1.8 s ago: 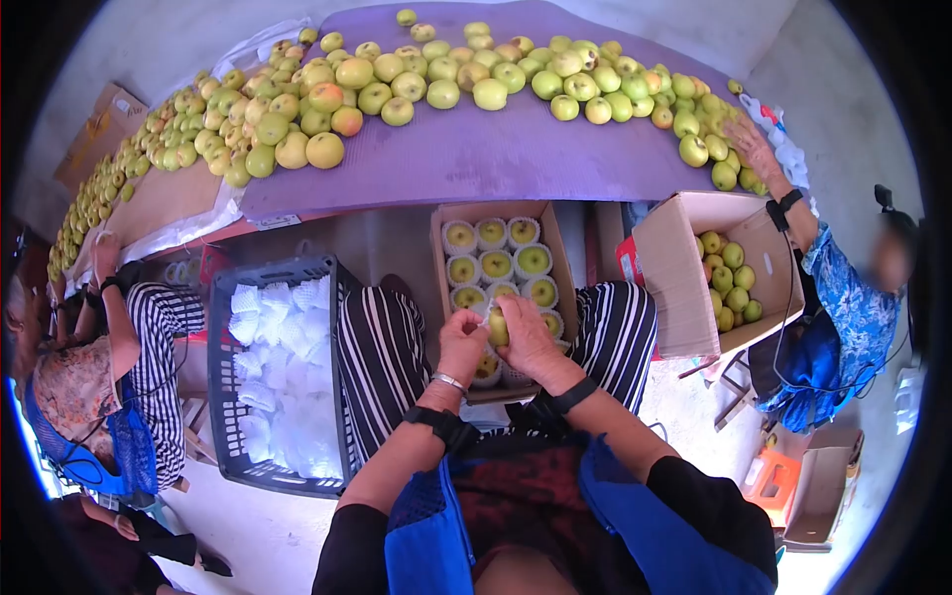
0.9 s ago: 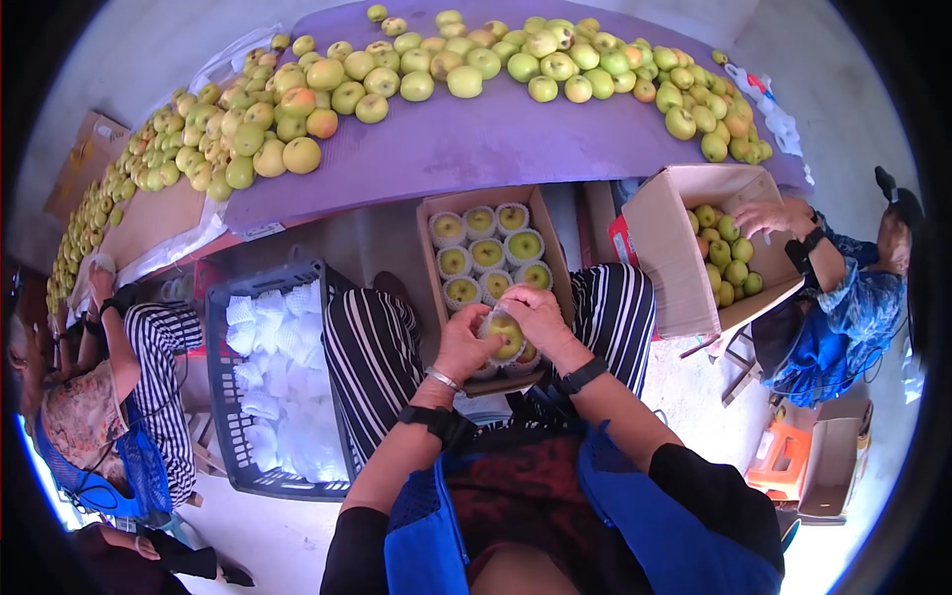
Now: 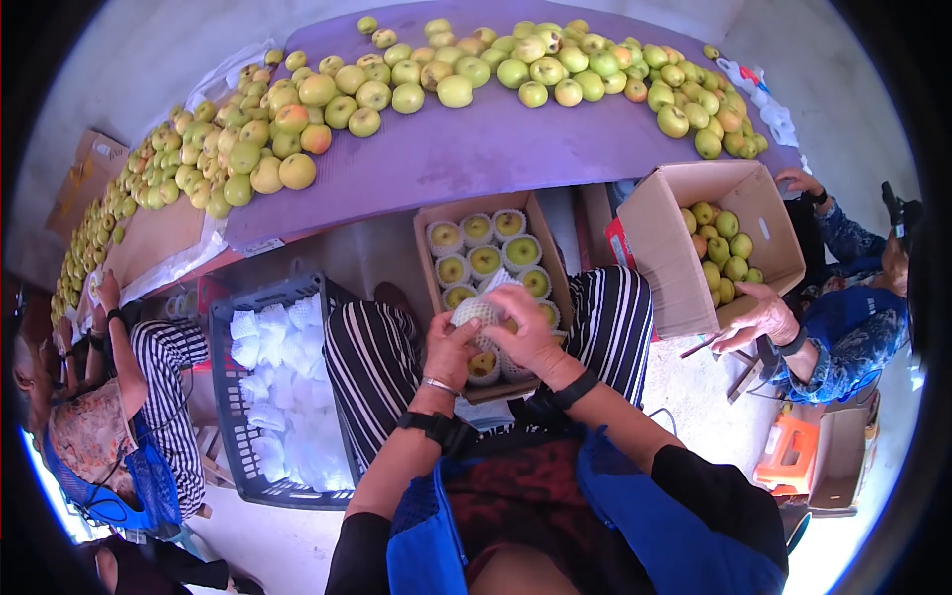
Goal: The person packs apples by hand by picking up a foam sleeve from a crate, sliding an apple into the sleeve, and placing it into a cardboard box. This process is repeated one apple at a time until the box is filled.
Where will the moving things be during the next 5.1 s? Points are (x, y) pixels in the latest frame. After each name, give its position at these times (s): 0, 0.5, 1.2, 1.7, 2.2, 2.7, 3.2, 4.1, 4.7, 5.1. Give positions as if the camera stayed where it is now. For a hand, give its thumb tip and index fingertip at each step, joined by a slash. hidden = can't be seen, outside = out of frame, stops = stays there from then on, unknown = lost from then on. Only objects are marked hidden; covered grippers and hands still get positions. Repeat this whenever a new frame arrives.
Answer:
yellow-green apple: (476, 320) (475, 324) (485, 326) (468, 308) (479, 317) (496, 331) (484, 316) (486, 334) (506, 265) (487, 317)
white foam net sleeve: (478, 312) (485, 311) (490, 317) (467, 301) (479, 314) (493, 334) (482, 322) (482, 335) (501, 266) (484, 319)
left hand: (472, 321)/(464, 312) (467, 320)/(463, 307) (486, 326)/(477, 308) (455, 317)/(470, 298) (458, 321)/(465, 292) (481, 335)/(484, 305) (457, 321)/(461, 291) (453, 313)/(477, 314) (484, 346)/(481, 336) (488, 369)/(487, 360)
right hand: (492, 330)/(485, 305) (513, 298)/(520, 294) (504, 302)/(505, 292) (472, 331)/(468, 319) (500, 311)/(504, 293) (513, 295)/(512, 296) (507, 311)/(504, 311) (496, 340)/(483, 309) (511, 260)/(512, 252) (482, 315)/(489, 295)

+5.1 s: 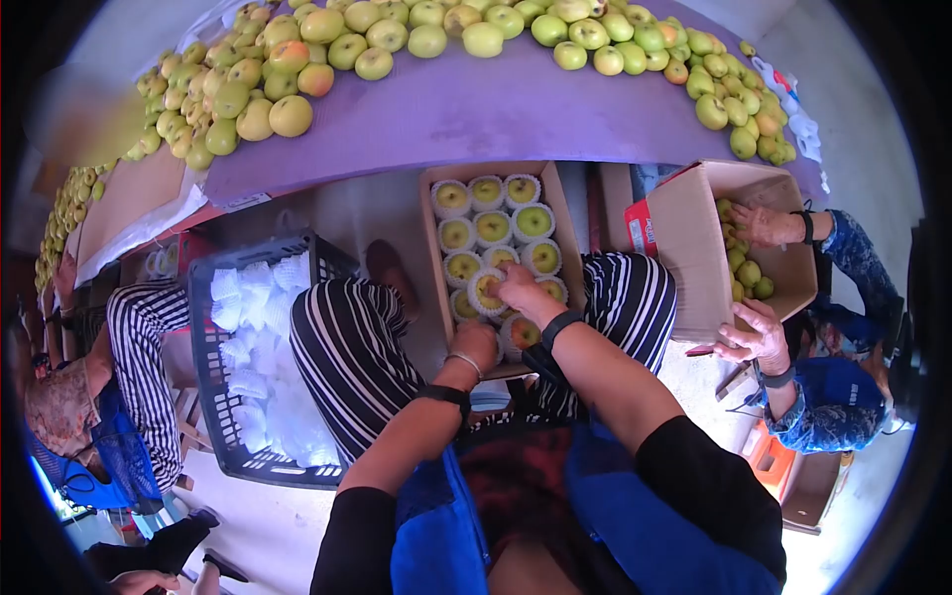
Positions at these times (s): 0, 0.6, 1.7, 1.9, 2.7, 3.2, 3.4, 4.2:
yellow-green apple: (491, 292) (472, 310) stops
white foam net sleeve: (488, 293) (471, 312) stops
left hand: (487, 346)/(486, 337) (512, 371)/(492, 350) (492, 352)/(483, 339) (490, 353)/(481, 340) (262, 412)/(255, 415) (269, 422)/(261, 417) (272, 433)/(267, 429) (250, 345)/(250, 348)
right hand: (486, 289)/(495, 267) (470, 314)/(467, 292) (478, 305)/(468, 290) (476, 308)/(467, 296) (488, 289)/(488, 271) (495, 297)/(496, 281) (496, 298)/(497, 282) (474, 292)/(466, 287)

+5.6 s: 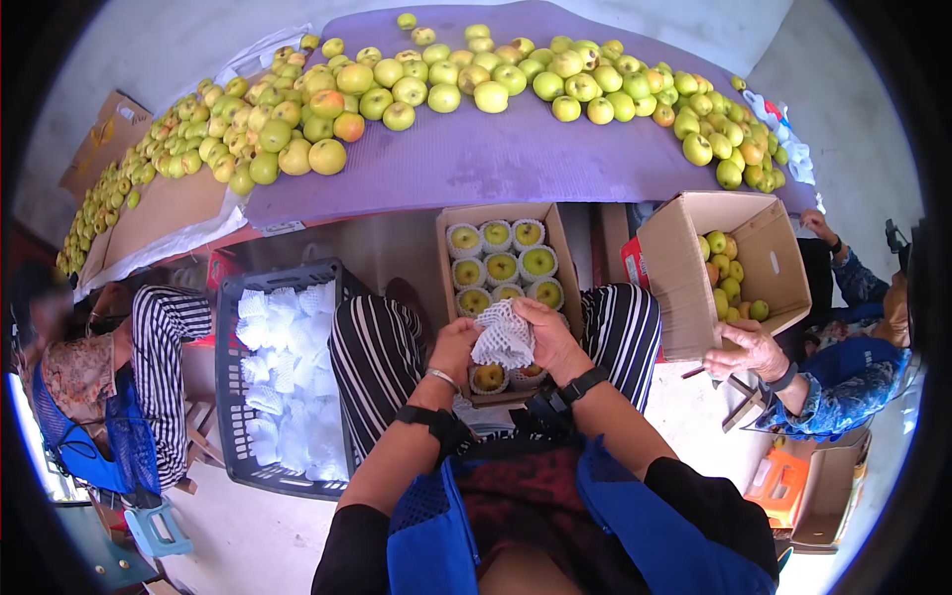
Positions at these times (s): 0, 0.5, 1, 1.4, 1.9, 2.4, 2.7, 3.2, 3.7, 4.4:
white foam net sleeve: (503, 335) (501, 325) (491, 322) (485, 324) (472, 332) (465, 339) (467, 346) (471, 338) (476, 330) (476, 319)
left hand: (480, 327)/(484, 323) (470, 321)/(474, 313) (500, 332)/(483, 298) (480, 319)/(483, 305) (471, 312)/(478, 303) (447, 302)/(454, 297) (440, 299)/(453, 316) (477, 314)/(479, 349) (436, 297)/(467, 302) outside/(711, 511)
right hand: (516, 305)/(507, 306) (519, 301)/(508, 297) (514, 308)/(507, 306) (491, 326)/(494, 302) (481, 361)/(471, 355) (468, 362)/(464, 354) (460, 356)/(463, 348) (470, 353)/(476, 347) (469, 347)/(472, 337) (476, 346)/(484, 336)

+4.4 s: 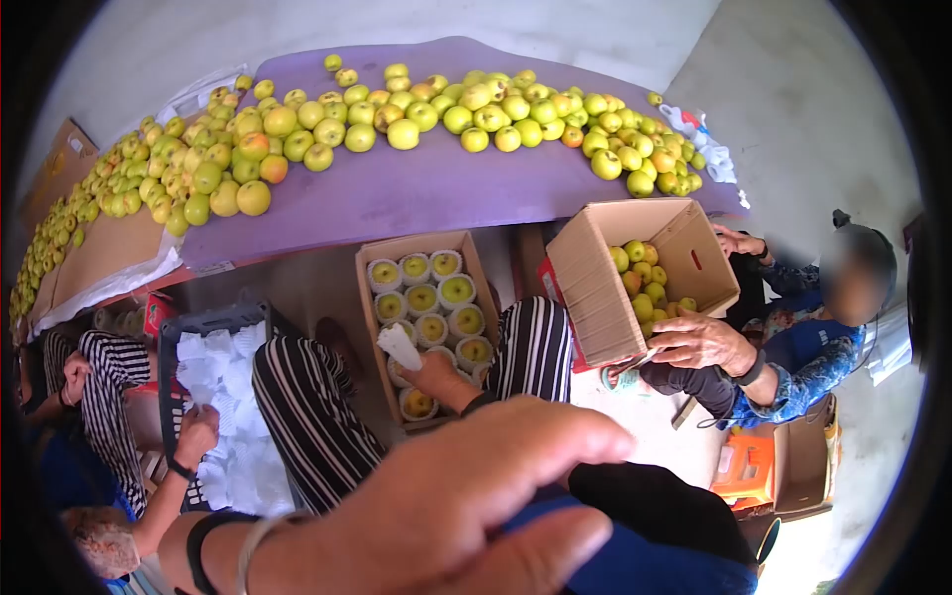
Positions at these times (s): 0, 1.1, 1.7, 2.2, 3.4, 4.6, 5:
white foam net sleeve: (399, 347) (394, 350) (391, 348) (401, 340) (399, 343) (392, 322) (395, 330)
large yellow-green apple: (403, 134) (403, 134) (403, 134) (403, 134) (403, 134) (413, 166) (424, 245)
left hand: (602, 554)/(607, 470) (755, 559)/(657, 470) (513, 464)/(523, 364) (368, 324)/(374, 322) (387, 338)/(382, 336) (379, 318)/(374, 318) (384, 328)/(382, 327)
right hand: (401, 373)/(409, 363) (401, 375)/(404, 363) (401, 371)/(401, 362) (402, 362)/(406, 354) (411, 336)/(409, 332) (402, 181)/(403, 150) (427, 253)/(417, 221)

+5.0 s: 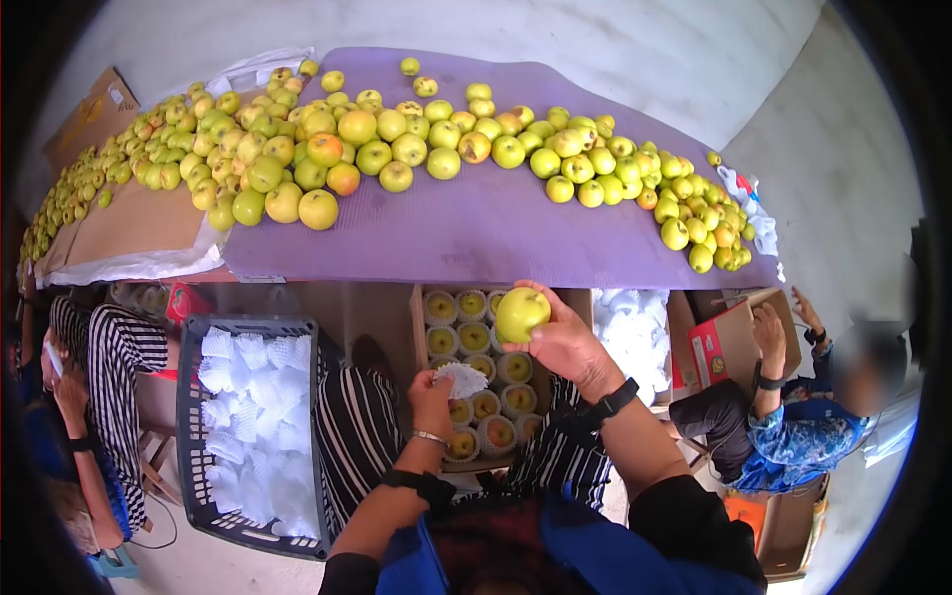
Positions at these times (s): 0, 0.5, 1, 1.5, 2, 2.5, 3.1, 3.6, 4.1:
large yellow-green apple: (522, 314) (532, 344) (523, 359) (501, 374) (479, 401) (481, 389) (483, 380) (466, 382) (457, 382)
left hand: (448, 375)/(446, 374) (446, 388)/(444, 384) (449, 388)/(446, 386) (439, 381)/(434, 377) (453, 380)/(444, 380) (449, 381)/(445, 380) (465, 392)/(457, 382) (465, 389)/(448, 370) (457, 390)/(441, 372)
right hand: (534, 330)/(518, 287) (565, 339)/(524, 342) (556, 358)/(524, 351) (520, 392)/(503, 361) (498, 404)/(476, 386) (489, 404)/(481, 375) (478, 398)/(495, 360) (492, 390)/(501, 362) (509, 377)/(505, 368)

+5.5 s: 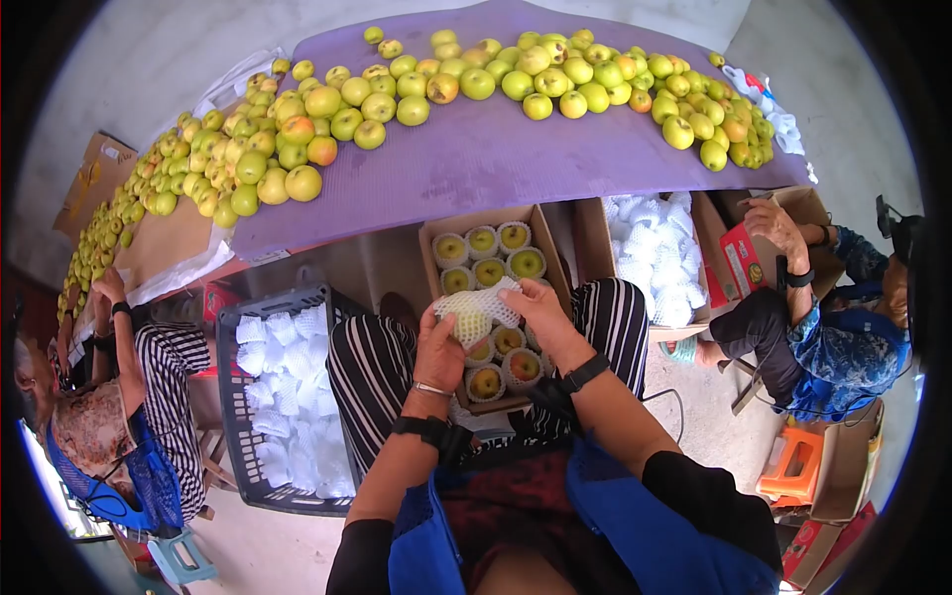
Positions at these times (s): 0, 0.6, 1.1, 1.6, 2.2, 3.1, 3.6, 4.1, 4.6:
white foam net sleeve: (478, 311) (481, 313) (464, 305) (465, 316) (488, 334) (457, 327) (460, 334) (480, 276) (454, 310)
large yellow-green apple: (470, 320) (474, 322) (465, 311) (465, 314) (494, 331) (457, 322) (467, 333) (486, 274) (457, 308)
left hand: (450, 316)/(446, 298) (471, 325)/(460, 304) (452, 320)/(460, 303) (432, 316)/(452, 295) (464, 323)/(478, 304) (433, 315)/(461, 301) (443, 313)/(466, 312) (481, 334)/(478, 316) (488, 356)/(485, 343)
right hand: (503, 297)/(503, 293) (496, 299)/(495, 290) (467, 331)/(460, 318) (490, 320)/(496, 299) (498, 294)/(494, 298) (487, 328)/(485, 313) (471, 356)/(453, 301) (478, 291)/(495, 258) (458, 324)/(452, 289)

